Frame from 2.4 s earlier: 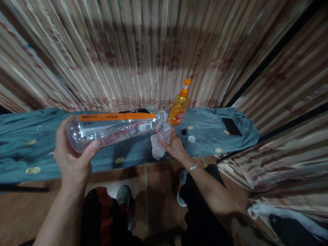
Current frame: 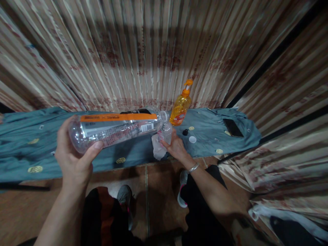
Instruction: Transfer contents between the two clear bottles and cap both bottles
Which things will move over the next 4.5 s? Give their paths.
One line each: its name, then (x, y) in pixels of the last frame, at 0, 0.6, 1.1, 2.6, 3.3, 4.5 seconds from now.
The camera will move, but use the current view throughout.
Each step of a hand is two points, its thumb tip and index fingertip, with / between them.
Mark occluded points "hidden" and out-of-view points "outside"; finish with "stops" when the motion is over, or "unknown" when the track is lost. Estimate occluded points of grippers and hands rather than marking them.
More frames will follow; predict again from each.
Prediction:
left hand: (103, 142)/(74, 116) (102, 143)/(72, 116) (103, 142)/(72, 116) (103, 142)/(71, 114) (102, 141)/(73, 113) (103, 144)/(64, 113)

